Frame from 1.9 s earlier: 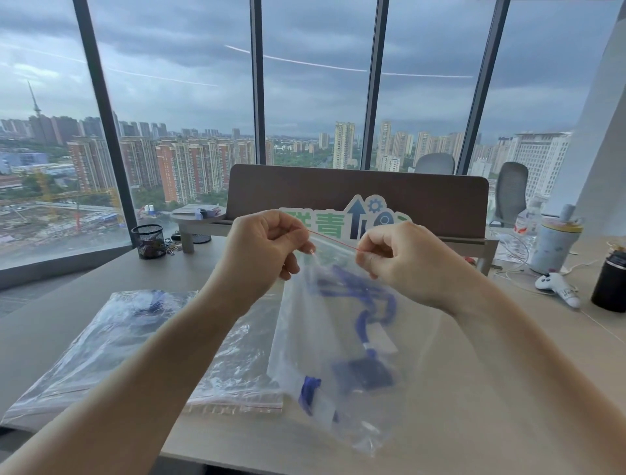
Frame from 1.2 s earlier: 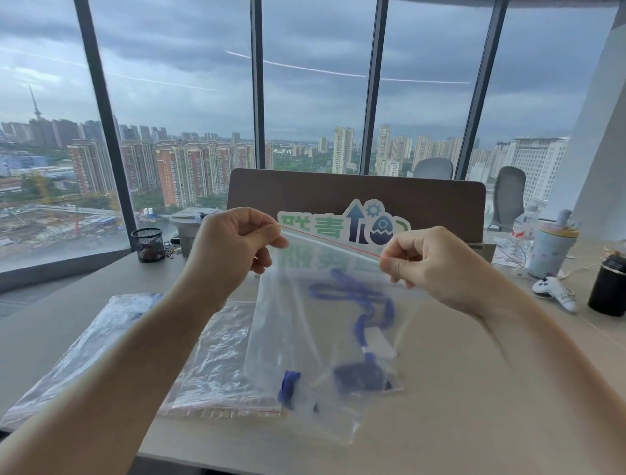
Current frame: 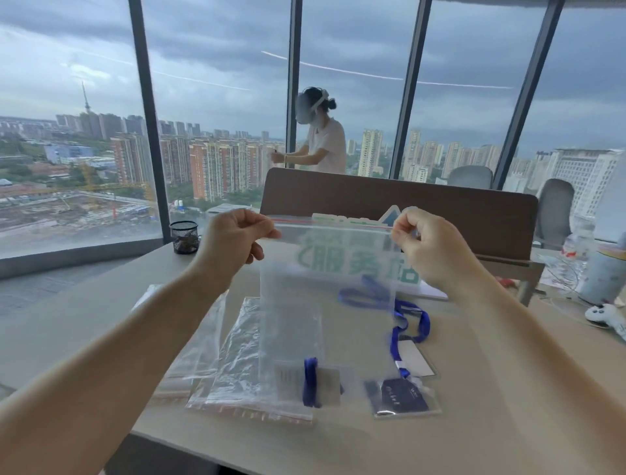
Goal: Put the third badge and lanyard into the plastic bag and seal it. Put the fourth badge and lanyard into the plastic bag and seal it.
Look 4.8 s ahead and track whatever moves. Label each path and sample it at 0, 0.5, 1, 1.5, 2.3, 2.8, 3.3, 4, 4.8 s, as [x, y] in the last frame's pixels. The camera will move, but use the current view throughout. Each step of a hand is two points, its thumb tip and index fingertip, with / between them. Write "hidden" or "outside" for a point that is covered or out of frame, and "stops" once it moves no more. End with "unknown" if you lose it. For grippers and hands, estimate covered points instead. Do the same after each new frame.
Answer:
clear zip bag with badge and lanyard: [326, 315] [209, 233] [182, 329] [161, 329] stops
dark blue badge with blue lanyard: [399, 397] [399, 397] [399, 397] [399, 397] [413, 410] [498, 386] [526, 291] [483, 371] [482, 393]
left hand: [270, 223]/[270, 227] [119, 189]/[118, 184] [98, 364]/[98, 368] [312, 355]/[312, 361] [419, 368]/[426, 353] [448, 343]/[450, 343] [463, 310]/[468, 327] [467, 318]/[458, 343] [458, 343]/[444, 365]
right hand: [395, 231]/[395, 242] [231, 194]/[232, 202] [201, 358]/[203, 360] [385, 366]/[383, 366] [429, 387]/[434, 377] [492, 348]/[486, 331] [558, 319]/[563, 311] [534, 366]/[511, 357] [527, 370]/[500, 362]

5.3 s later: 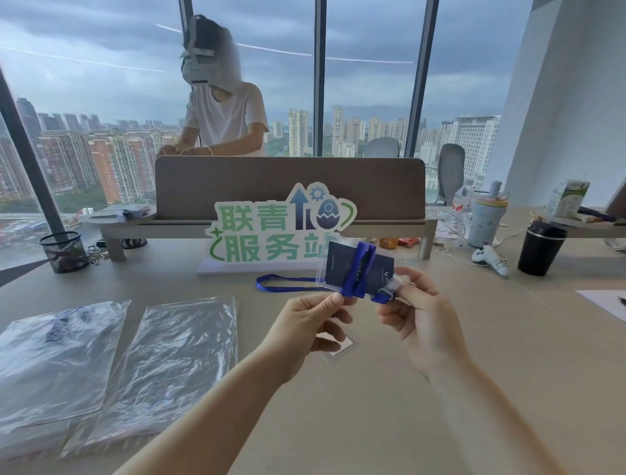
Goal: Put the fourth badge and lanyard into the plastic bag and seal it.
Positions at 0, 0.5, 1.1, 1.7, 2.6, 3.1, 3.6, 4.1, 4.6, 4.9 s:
dark blue badge with blue lanyard: [358, 270] [327, 283] [286, 298] [259, 331] [266, 393] [264, 380] [246, 352] [233, 345] [251, 356] [256, 390]
clear zip bag: [171, 362] [171, 362] [171, 362] [171, 362] [200, 357] [205, 355] [211, 348] [219, 342] [241, 287] [258, 327]
left hand: [344, 295]/[357, 308] [323, 282]/[310, 255] [285, 299]/[284, 301] [168, 417]/[176, 380] [222, 369]/[231, 368] [234, 369]/[245, 364] [219, 383]/[244, 368] [178, 357]/[188, 342] [182, 217]/[182, 197] [230, 232]/[232, 226]
right hand: [394, 282]/[390, 271] [353, 306]/[350, 310] [305, 297]/[296, 288] [270, 317]/[272, 332] [270, 376]/[270, 380] [272, 365]/[271, 371] [299, 343]/[288, 350] [294, 324]/[284, 318] [319, 183]/[312, 179] [261, 211]/[267, 192]

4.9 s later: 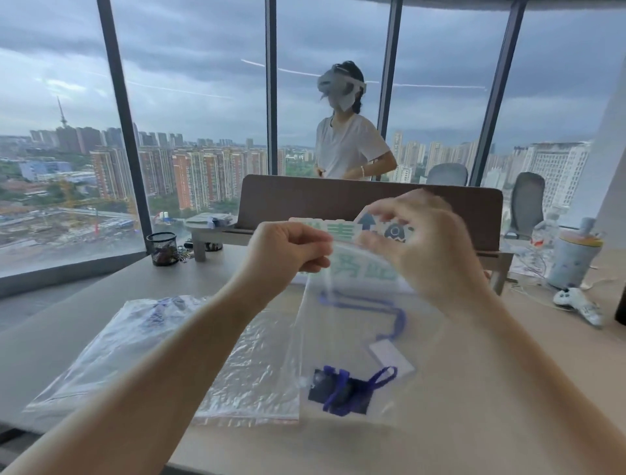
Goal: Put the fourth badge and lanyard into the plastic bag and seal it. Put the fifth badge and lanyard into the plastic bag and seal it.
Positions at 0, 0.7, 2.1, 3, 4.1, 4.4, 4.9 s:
dark blue badge with blue lanyard: [341, 392] [346, 410] [235, 368] [160, 313] hidden hidden hidden
clear zip bag: [354, 333] [367, 341] [250, 316] [151, 345] [142, 344] stops
white badge with blue lanyard: [391, 358] [391, 358] [391, 358] [391, 358] [387, 354] [419, 320] [422, 338]
left hand: [327, 247]/[329, 242] [347, 252]/[346, 252] [187, 222]/[186, 223] [73, 372]/[71, 378] [360, 328]/[364, 325] [363, 290]/[395, 298] [423, 356]/[415, 375]
right hand: [361, 232]/[366, 216] [352, 248]/[360, 259] [284, 213]/[293, 226] [166, 371]/[179, 369] [391, 360]/[405, 351] [431, 318]/[432, 323] [437, 325]/[426, 318]

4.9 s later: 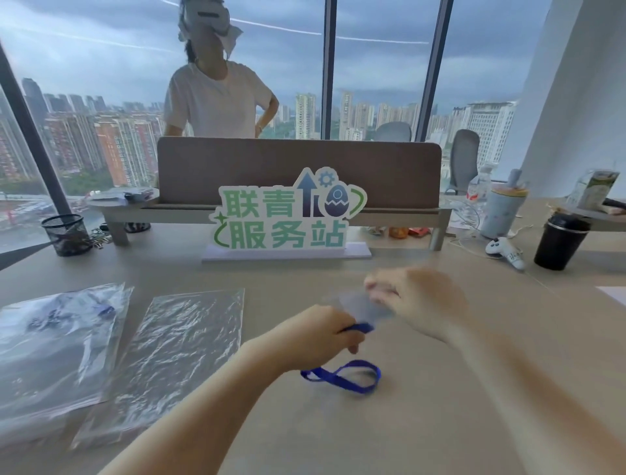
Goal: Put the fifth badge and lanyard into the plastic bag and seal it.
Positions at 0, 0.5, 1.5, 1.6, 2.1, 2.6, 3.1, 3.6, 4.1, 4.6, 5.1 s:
white badge with blue lanyard: [360, 309] [356, 267] [346, 283] [345, 283] [314, 337] [276, 347] [304, 398] [298, 384] [274, 377] [265, 336] [253, 357]
clear zip bag: [171, 357] [171, 357] [171, 357] [171, 357] [171, 357] [179, 356] [207, 350] [229, 353] [246, 340] [265, 323] [289, 288]
left hand: [361, 329]/[354, 348] [343, 304]/[353, 322] [329, 315]/[347, 312] [326, 307]/[343, 305] [266, 356]/[276, 348] [157, 407]/[166, 408] [250, 353]/[254, 367] [269, 369]/[287, 359] [261, 370]/[279, 359] [215, 330]/[225, 324] [219, 208]/[222, 201]
right hand: [374, 293]/[364, 286] [386, 256]/[380, 250] [373, 269]/[365, 273] [373, 269]/[371, 275] [318, 320]/[319, 324] [288, 330]/[290, 332] [303, 373]/[296, 363] [303, 364]/[302, 363] [339, 328]/[333, 334] [321, 295]/[316, 293] [351, 183]/[343, 177]

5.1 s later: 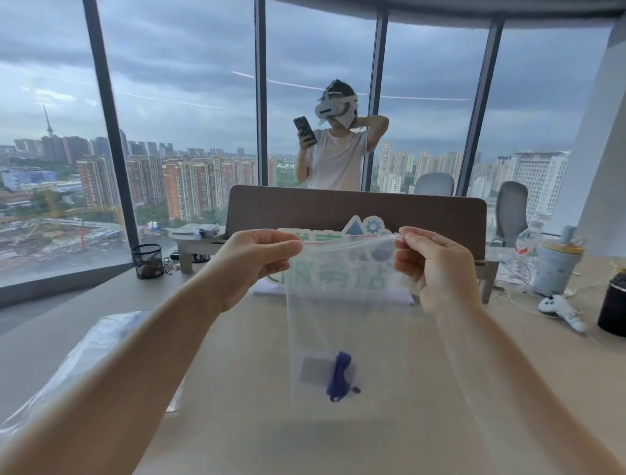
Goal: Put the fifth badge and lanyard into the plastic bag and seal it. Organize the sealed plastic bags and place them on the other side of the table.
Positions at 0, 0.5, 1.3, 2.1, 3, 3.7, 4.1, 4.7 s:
white badge with blue lanyard: [330, 374] [316, 397] [320, 416] [262, 396] [240, 382] [110, 327] hidden hidden
clear zip bag: [347, 323] [345, 341] [355, 352] [300, 344] [256, 320] [95, 365] [95, 369] [120, 353]
stack of filled zip bags: [78, 364] [78, 364] [78, 364] [78, 364] [78, 364] [78, 364] [11, 381] [38, 362]
left hand: [299, 251]/[299, 245] [332, 266]/[334, 257] [339, 262]/[334, 264] [254, 246]/[256, 248] [207, 236]/[207, 237] [45, 360]/[52, 387] [74, 367]/[28, 390] [117, 362]/[117, 370]
right hand: [406, 236]/[400, 231] [342, 262]/[341, 253] [337, 259]/[340, 266] [378, 284]/[386, 297] [323, 228]/[329, 239] [154, 391]/[175, 396] [162, 354]/[178, 371] [157, 363]/[162, 367]

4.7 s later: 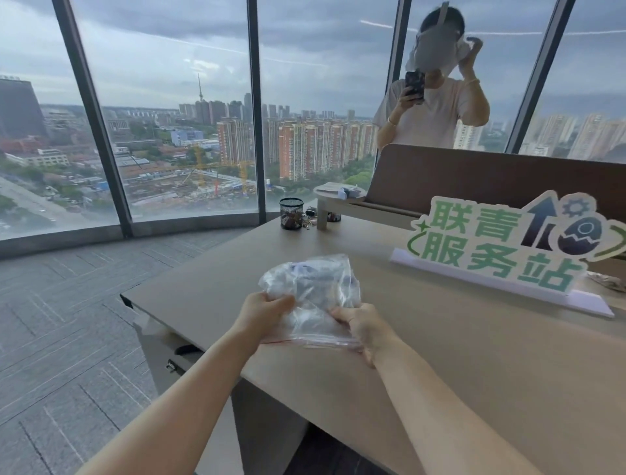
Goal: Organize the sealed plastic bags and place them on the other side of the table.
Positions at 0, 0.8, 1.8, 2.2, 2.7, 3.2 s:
clear zip bag: [311, 299] outside hidden hidden hidden hidden
stack of filled zip bags: [311, 302] outside hidden hidden hidden hidden
left hand: [294, 303]/[291, 309] outside unknown
right hand: [327, 314]/[327, 317] outside unknown

